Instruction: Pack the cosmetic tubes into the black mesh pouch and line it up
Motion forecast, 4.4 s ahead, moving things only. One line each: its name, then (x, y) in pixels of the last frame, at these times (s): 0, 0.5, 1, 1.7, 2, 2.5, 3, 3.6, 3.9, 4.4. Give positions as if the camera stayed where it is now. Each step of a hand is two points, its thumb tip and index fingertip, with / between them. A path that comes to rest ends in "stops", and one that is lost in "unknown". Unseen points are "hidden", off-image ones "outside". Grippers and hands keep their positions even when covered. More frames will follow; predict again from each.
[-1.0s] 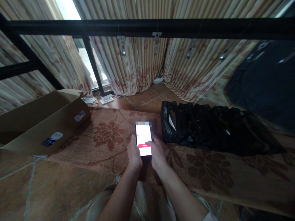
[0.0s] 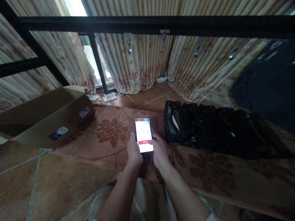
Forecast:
left hand: (134, 133)/(140, 134) (127, 130)/(135, 133) (128, 131)/(136, 133) stops
right hand: (150, 142)/(148, 135) (142, 147)/(140, 138) (140, 144)/(141, 138) (141, 146)/(141, 138) (141, 146)/(141, 138) stops

